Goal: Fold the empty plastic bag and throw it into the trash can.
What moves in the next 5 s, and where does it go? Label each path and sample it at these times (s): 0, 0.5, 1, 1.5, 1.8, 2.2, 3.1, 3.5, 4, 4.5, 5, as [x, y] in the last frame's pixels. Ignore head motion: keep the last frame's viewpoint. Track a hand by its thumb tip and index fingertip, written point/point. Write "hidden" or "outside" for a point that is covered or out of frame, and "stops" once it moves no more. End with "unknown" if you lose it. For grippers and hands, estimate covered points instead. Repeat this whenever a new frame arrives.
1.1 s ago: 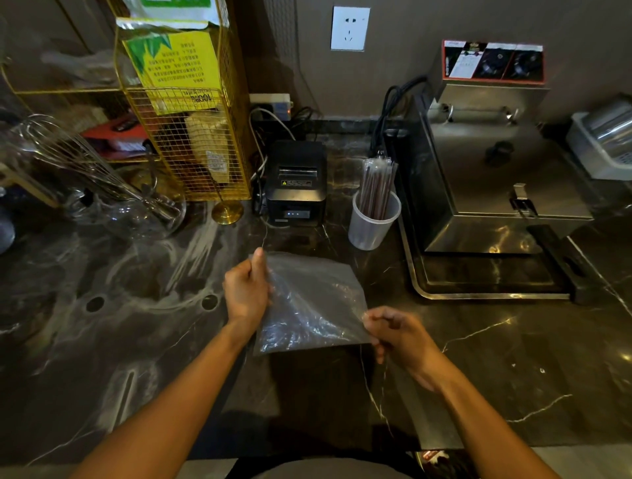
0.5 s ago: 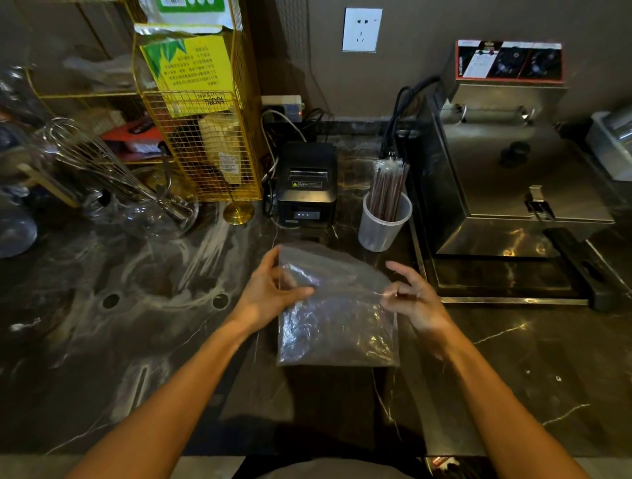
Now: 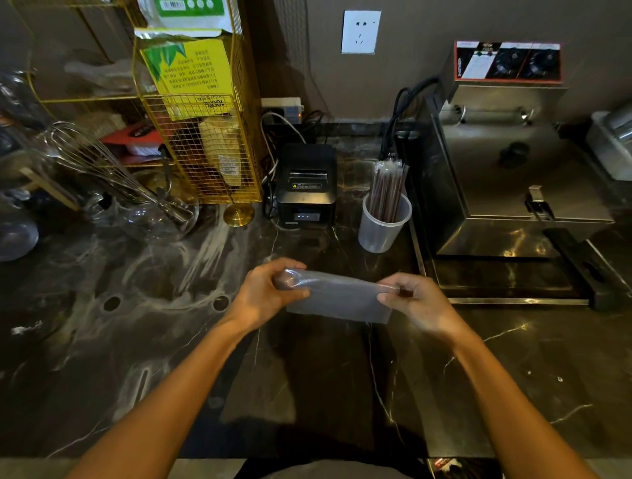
clear plastic bag: [339, 295] [345, 304] [352, 306] [350, 284] [356, 293] [361, 291] [382, 340] [490, 442] outside outside outside
left hand: [306, 293]/[305, 265] [311, 279]/[317, 269] [313, 264]/[324, 259] [333, 286]/[341, 279] [334, 283]/[338, 277] [329, 288]/[337, 271] [352, 312]/[367, 314] [464, 426]/[463, 418] outside outside outside/[485, 446]
right hand: [377, 296]/[373, 291] [385, 304]/[385, 289] [373, 291]/[371, 299] [381, 280]/[369, 276] [384, 292]/[376, 296] [389, 293]/[382, 278] [413, 353]/[406, 352] outside outside outside outside

